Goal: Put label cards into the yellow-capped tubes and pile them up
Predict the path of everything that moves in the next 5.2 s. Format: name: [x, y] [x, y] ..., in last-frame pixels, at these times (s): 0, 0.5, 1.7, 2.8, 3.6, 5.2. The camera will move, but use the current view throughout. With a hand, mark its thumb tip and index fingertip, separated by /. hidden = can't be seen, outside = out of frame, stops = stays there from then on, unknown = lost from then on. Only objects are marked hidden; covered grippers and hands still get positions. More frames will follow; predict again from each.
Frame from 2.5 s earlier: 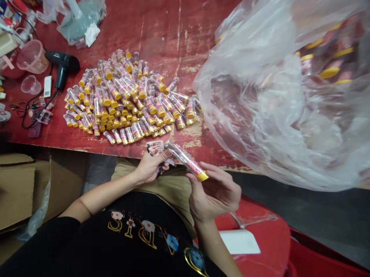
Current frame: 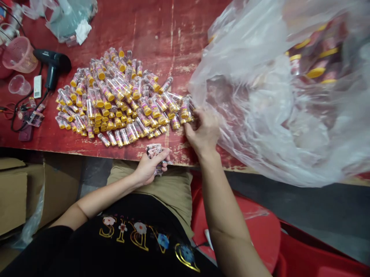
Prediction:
clear tube with yellow cap: hidden hidden [187, 167] [189, 165] [206, 143] [197, 123]
left hand: [174, 149]/[168, 153] [180, 148]/[170, 151] [176, 162]/[174, 151] [171, 162]/[170, 152] [168, 149]/[166, 145] [176, 146]/[164, 150]
right hand: [188, 124]/[191, 112] [188, 123]/[192, 111] [182, 174]/[195, 160] [185, 174]/[211, 158] [201, 150]/[211, 145] [326, 39]/[331, 67]

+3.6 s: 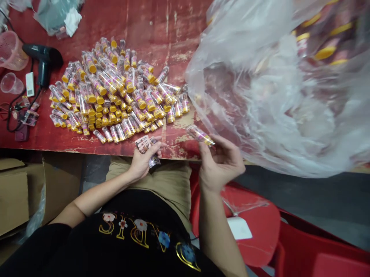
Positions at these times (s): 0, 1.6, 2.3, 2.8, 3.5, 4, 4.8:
stack of printed labels: [146, 148] [149, 143] [146, 142] [145, 137] [144, 142] [144, 143] [149, 146]
clear tube with yellow cap: [201, 136] [192, 115] hidden hidden hidden hidden hidden
clear tube with yellow cap: hidden outside [180, 58] [186, 142] [182, 150] [179, 152] [174, 149]
left hand: [163, 143]/[162, 139] [170, 140]/[159, 145] [161, 141]/[155, 142] [170, 127]/[160, 133] [160, 126]/[153, 135] [165, 130]/[157, 139] [173, 144]/[165, 152]
right hand: [197, 143]/[208, 138] [333, 12]/[338, 46] [182, 45]/[191, 54] [170, 142]/[174, 139] [178, 156]/[177, 140] [182, 161]/[186, 146] [180, 159]/[185, 147]

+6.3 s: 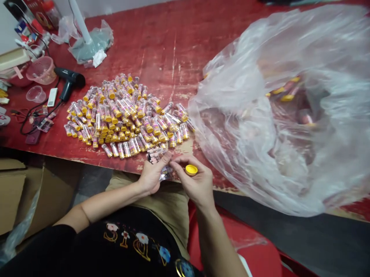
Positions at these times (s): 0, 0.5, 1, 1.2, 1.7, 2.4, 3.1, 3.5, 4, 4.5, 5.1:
stack of printed labels: [158, 160] [149, 162] [152, 166] [154, 169] [157, 169] [163, 169] [160, 152] [155, 154] [149, 158] stops
clear tube with yellow cap: [191, 168] [190, 172] [188, 177] [187, 175] [174, 169] [192, 128] hidden hidden hidden hidden hidden
clear tube with yellow cap: hidden hidden hidden hidden hidden hidden [293, 98] [192, 174] [192, 171] [191, 166] [193, 171]
left hand: [174, 152]/[168, 154] [166, 152]/[160, 155] [166, 151]/[165, 156] [166, 153]/[165, 161] [173, 164]/[171, 167] [171, 153]/[173, 160] [177, 146]/[166, 149] [175, 154]/[166, 149] [170, 156]/[160, 154] [172, 155]/[160, 145] [169, 152]/[160, 148]

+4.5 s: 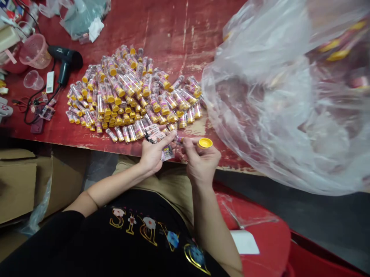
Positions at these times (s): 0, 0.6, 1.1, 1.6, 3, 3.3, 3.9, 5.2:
stack of printed labels: [158, 139] [156, 141] [160, 143] [163, 148] [171, 149] [160, 146] [168, 124] [159, 140]
clear tube with yellow cap: [203, 145] [207, 148] [208, 159] [203, 155] [202, 112] hidden hidden hidden
left hand: [182, 133]/[167, 125] [179, 131]/[168, 128] [178, 133]/[170, 130] [182, 137]/[172, 132] [183, 138]/[181, 135] [177, 139]/[171, 135] [189, 115]/[176, 119] [186, 133]/[172, 125]
right hand: [183, 139]/[184, 144] [207, 151]/[215, 142] [213, 165]/[217, 156] [203, 160]/[216, 158] [205, 120]/[206, 118] [227, 80]/[226, 75] unknown

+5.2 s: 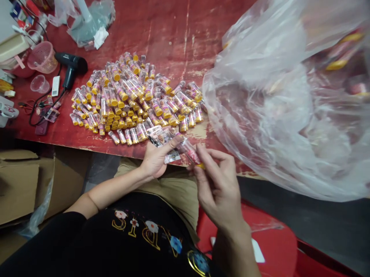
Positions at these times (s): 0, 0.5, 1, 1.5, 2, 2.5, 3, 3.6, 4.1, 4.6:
stack of printed labels: [161, 142] [166, 145] [171, 152] [172, 149] [165, 144] [175, 124] [161, 134] [158, 139] [158, 141] [160, 143]
clear tube with yellow cap: [191, 153] [199, 156] [193, 151] [193, 148] [201, 92] hidden hidden hidden hidden hidden
clear tube with yellow cap: hidden hidden hidden hidden hidden hidden [221, 147] [207, 149] [211, 155] [189, 158]
left hand: [187, 135]/[173, 128] [194, 145]/[179, 136] [203, 161]/[187, 152] [204, 155]/[189, 149] [182, 141]/[175, 138] [198, 121]/[184, 128] [183, 126]/[174, 127] [183, 133]/[167, 126] [178, 132]/[166, 129] [183, 137]/[170, 126]
right hand: [196, 167]/[202, 144] [197, 169]/[207, 156] [198, 160]/[205, 153] [200, 154]/[204, 149] [209, 89]/[208, 88] unknown

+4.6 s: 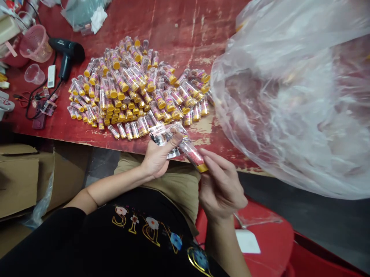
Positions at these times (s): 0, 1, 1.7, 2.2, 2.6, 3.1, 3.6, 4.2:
stack of printed labels: [162, 138] [173, 146] [174, 143] [175, 130] [174, 116] [160, 130] [157, 134] [165, 141]
clear tube with yellow cap: [193, 155] [195, 144] [209, 83] hidden hidden hidden hidden hidden
clear tube with yellow cap: hidden hidden hidden hidden hidden [206, 149] [200, 157] [192, 158]
left hand: [187, 132]/[173, 120] [207, 151]/[188, 139] [187, 135]/[182, 132] [197, 125]/[182, 130] [203, 108]/[184, 105] [185, 120]/[168, 115] [182, 124]/[170, 121] [192, 141]/[181, 136]
right hand: [197, 171]/[205, 159] [198, 155]/[203, 152] [211, 90]/[212, 90] outside unknown

